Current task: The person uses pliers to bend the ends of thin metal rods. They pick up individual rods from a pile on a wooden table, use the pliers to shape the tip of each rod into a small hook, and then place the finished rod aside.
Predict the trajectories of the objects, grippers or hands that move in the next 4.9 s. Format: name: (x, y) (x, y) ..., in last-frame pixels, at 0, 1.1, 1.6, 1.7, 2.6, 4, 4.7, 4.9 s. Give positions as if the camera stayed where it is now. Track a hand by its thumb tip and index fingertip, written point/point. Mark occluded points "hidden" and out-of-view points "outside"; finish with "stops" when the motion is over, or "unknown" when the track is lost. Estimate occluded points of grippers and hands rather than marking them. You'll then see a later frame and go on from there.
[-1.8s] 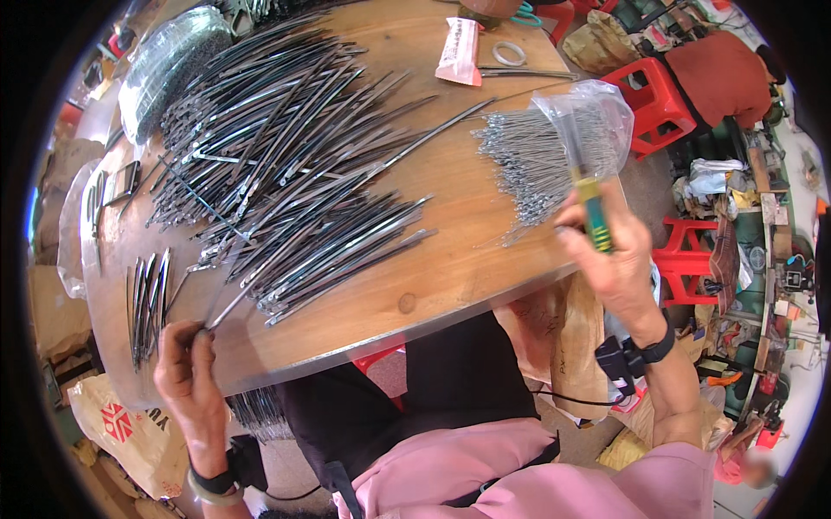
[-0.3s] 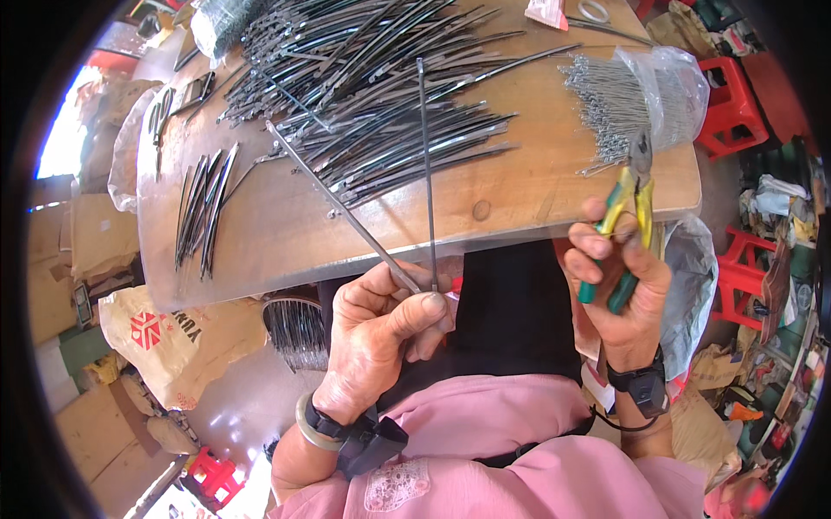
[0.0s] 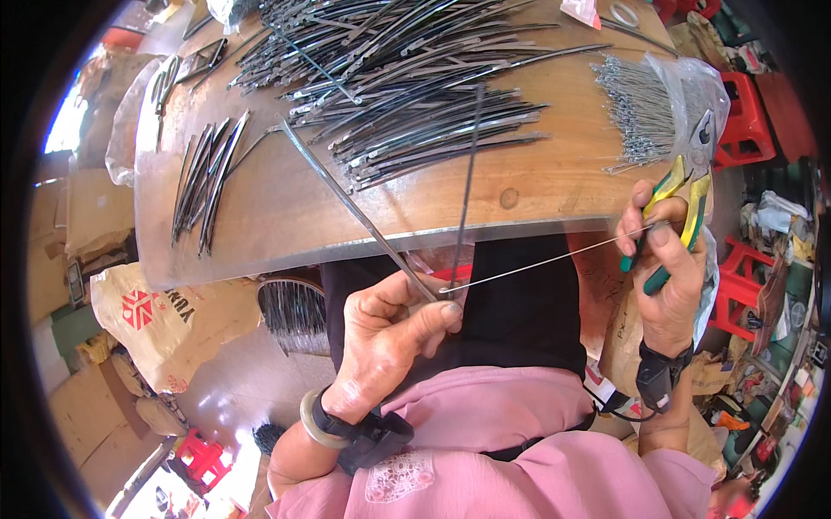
yellow and green pliers: (689, 179) (498, 243) (465, 282) (507, 284) (464, 291) (686, 183) (695, 203) (701, 202)
dark hinged metal rod: (377, 236) (440, 257) (443, 260) (440, 251) (416, 257) (398, 162) (404, 241) (378, 239)
thin silver wire: (545, 262) (488, 296) (453, 348) (499, 231) (427, 205) hidden hidden hidden
thin silver wire: hidden hidden hidden hidden hidden (580, 207) (559, 295) (576, 307)
left hand: (454, 308)/(449, 295) (445, 332)/(470, 313) (483, 310)/(483, 311) (475, 295)/(484, 299) (415, 277)/(391, 277) (339, 214)/(332, 229) (458, 316)/(469, 289) (464, 313)/(470, 291)
right hand: (661, 237)/(651, 219) (543, 285)/(536, 253) (531, 299)/(521, 282) (545, 284)/(550, 268) (497, 333)/(502, 299) (655, 216)/(651, 216) (670, 262)/(658, 244) (689, 263)/(675, 247)

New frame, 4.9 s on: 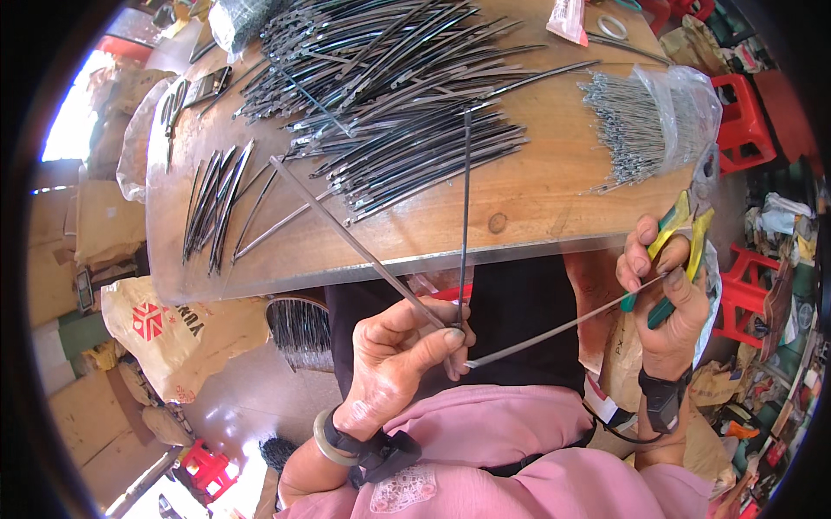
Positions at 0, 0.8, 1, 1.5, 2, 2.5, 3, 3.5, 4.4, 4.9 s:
yellow and green pliers: (689, 218) (600, 243) (504, 263) (488, 284) (459, 301) (540, 297) (466, 291) (549, 208) (715, 181) (683, 216)
dark hinged metal rod: (377, 263) (405, 270) (422, 271) (444, 338) (475, 318) (489, 338) (411, 289) (262, 294) hidden hidden
thin silver wire: (565, 327) (514, 306) (492, 312) (470, 337) (480, 296) (489, 254) (425, 222) hidden hidden hidden
left hand: (456, 333)/(463, 312) (454, 351)/(454, 339) (458, 353)/(453, 356) (451, 350)/(473, 321) (474, 330)/(478, 339) (461, 312)/(460, 308) (418, 279)/(409, 287) (293, 279)/(288, 281) (350, 218)/(352, 207) (348, 248)/(350, 235)
right hand: (678, 280)/(665, 264) (572, 288)/(578, 263) (539, 295)/(536, 270) (532, 308)/(527, 285) (517, 311)/(507, 300) (532, 350)/(531, 314) (493, 340)/(501, 310) (558, 261)/(553, 219) (675, 205)/(679, 192) (695, 257)/(687, 245)

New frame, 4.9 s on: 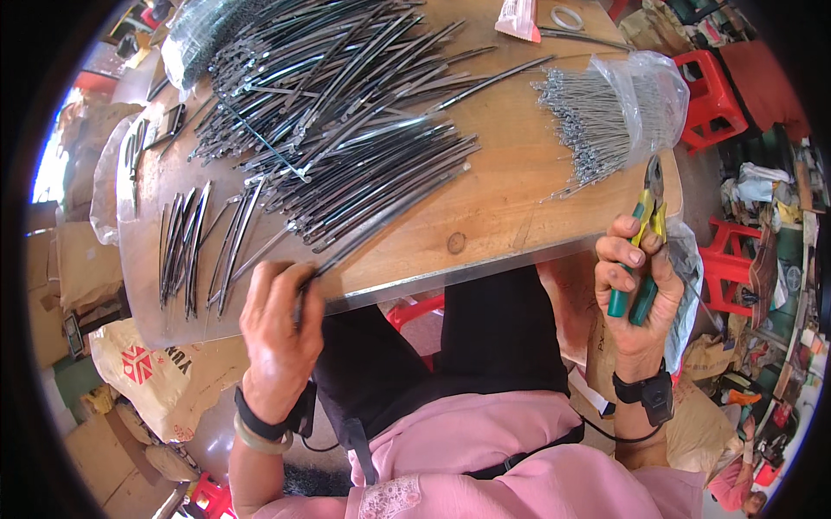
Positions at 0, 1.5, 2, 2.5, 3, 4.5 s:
yellow and green pliers: (651, 211) (461, 284) (442, 327) (493, 328) (420, 324) (658, 225)
dark hinged metal rod: (357, 237) (407, 266) (420, 299) (456, 350) (355, 341) hidden
thin silver wire: hidden (456, 332) (450, 302) (443, 266) (366, 258) hidden
left hand: (309, 285)/(308, 274) (429, 372)/(435, 354) (461, 349)/(461, 358) (419, 338)/(429, 335) (370, 321)/(372, 326) (313, 341)/(319, 304)
right hand: (666, 253)/(657, 242) (504, 307)/(496, 288) (506, 336)/(489, 324) (499, 381)/(497, 333) (456, 373)/(460, 338) (667, 283)/(650, 272)

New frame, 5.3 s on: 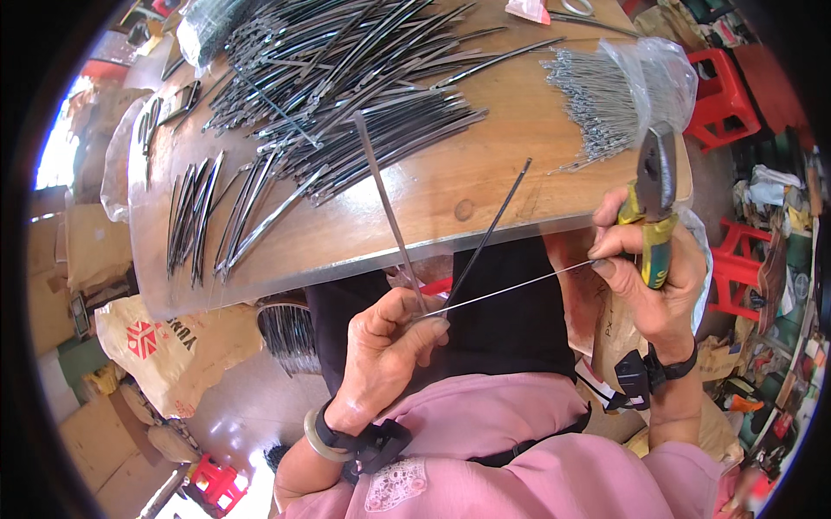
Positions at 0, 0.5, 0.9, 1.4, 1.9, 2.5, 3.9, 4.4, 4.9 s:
yellow and green pliers: (649, 218) (508, 262) (474, 271) (452, 304) (507, 301) (457, 299) (564, 106) (715, 169) (647, 205)
dark hinged metal rod: (393, 227) (429, 231) (447, 240) (429, 265) (423, 304) (406, 311) hidden hidden (268, 232)
thin silver wire: (513, 287) (476, 310) (464, 321) (457, 276) (449, 228) (415, 222) hidden hidden hidden
thin silver wire: hidden hidden hidden hidden hidden hidden hidden (618, 176) (579, 242)
left hand: (442, 321)/(431, 325) (447, 345)/(443, 343) (430, 356)/(452, 314) (465, 325)/(471, 328) (422, 304)/(435, 307) (397, 292)/(396, 300) (336, 195)/(333, 177) (312, 178)/(314, 161) (336, 289)/(326, 240)
right hand: (592, 263)/(605, 213) (544, 295)/(542, 268) (525, 301)/(515, 277) (514, 318)/(494, 298) (511, 347)/(499, 308) (479, 348)/(482, 309) (627, 154)/(628, 141) (653, 190)/(660, 179) (655, 260)/(644, 245)

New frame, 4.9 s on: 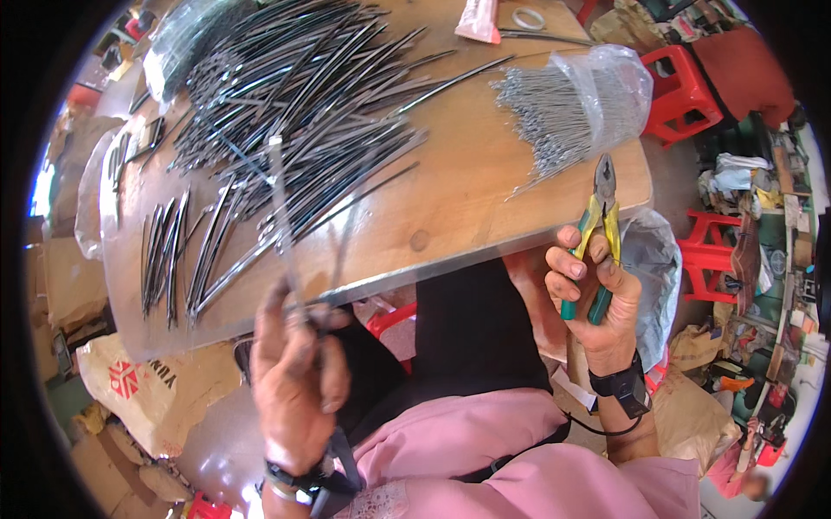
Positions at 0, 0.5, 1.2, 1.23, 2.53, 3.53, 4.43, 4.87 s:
yellow and green pliers: (602, 215) (642, 218) (426, 310) (426, 311) (471, 320) (492, 193) (690, 88) (599, 191)
dark hinged metal rod: (286, 240) (362, 281) (400, 288) (400, 288) (427, 314) hidden hidden hidden
thin silver wire: (533, 262) (500, 318) (430, 351) (431, 352) (398, 266) hidden hidden hidden
left hand: (302, 327)/(290, 278) (418, 375)/(417, 338) (418, 385)/(414, 379) (418, 385)/(414, 379) (379, 338)/(388, 337) (196, 270)/(176, 243) (260, 218)/(254, 219) (278, 355)/(281, 325)
right hand: (614, 269)/(602, 255) (601, 279)/(600, 259) (487, 326)/(479, 309) (488, 326)/(479, 309) (486, 363)/(469, 327) (538, 204)/(537, 192) (589, 134)/(596, 108) (603, 227)/(587, 202)

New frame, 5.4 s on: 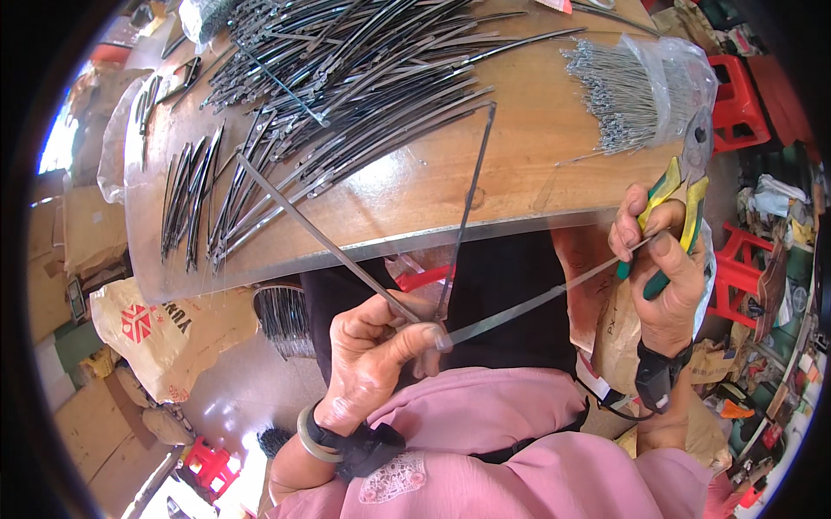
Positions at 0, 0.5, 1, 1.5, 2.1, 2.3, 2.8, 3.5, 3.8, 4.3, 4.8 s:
yellow and green pliers: (684, 188) (655, 166) (653, 181) (484, 256) (455, 293) (525, 267) (496, 290) (546, 153) (568, 72) (700, 170) (689, 178)
dark hinged metal rod: (335, 249) (320, 248) (327, 251) (408, 243) (450, 257) (417, 241) (512, 302) (229, 194) hidden hidden hidden
thin silver wire: (552, 293) (519, 266) (522, 275) (480, 310) (459, 246) (450, 221) (468, 210) hidden hidden hidden hidden
thin silver wire: hidden hidden hidden hidden hidden hidden hidden hidden hidden (576, 191) (529, 288)
left hand: (433, 326)/(432, 312) (416, 316)/(412, 304) (427, 330)/(425, 319) (452, 353)/(452, 351) (455, 310)/(458, 315) (421, 294)/(437, 293) (418, 290)/(428, 287) (225, 225)/(204, 197) (323, 195)/(326, 171) (300, 152)/(303, 135) (267, 316)/(272, 270)
right hand: (664, 244)/(654, 227) (634, 233)/(624, 219) (614, 251)/(609, 228) (529, 289)/(524, 266) (515, 296)/(509, 282) (524, 308)/(529, 273) (511, 341)/(511, 303) (599, 177)/(596, 158) (615, 133)/(613, 102) (660, 197)/(655, 186) (674, 242)/(663, 217)

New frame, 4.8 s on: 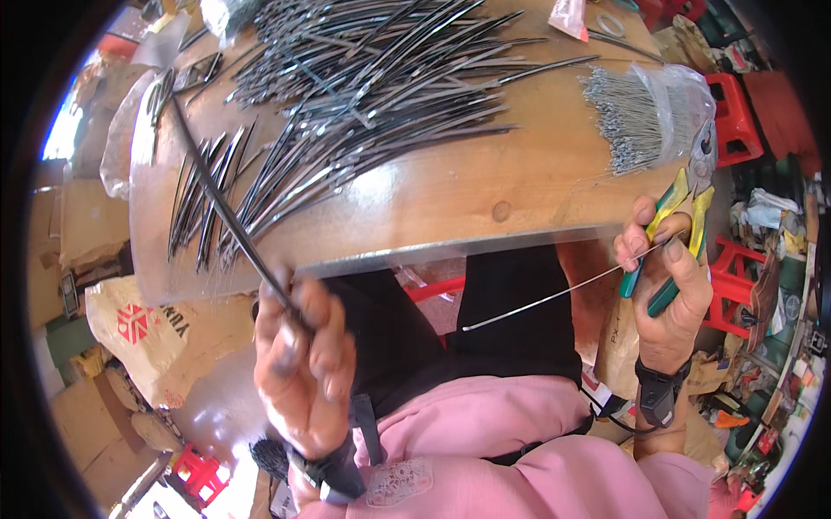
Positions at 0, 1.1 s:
yellow and green pliers: (691, 197) (562, 247)
dark hinged metal rod: (234, 223) (485, 242)
thin silver wire: (552, 296) (511, 302)
left hand: (304, 320)/(308, 273) (472, 341)/(471, 336)
right hand: (678, 252)/(668, 232) (561, 288)/(561, 264)

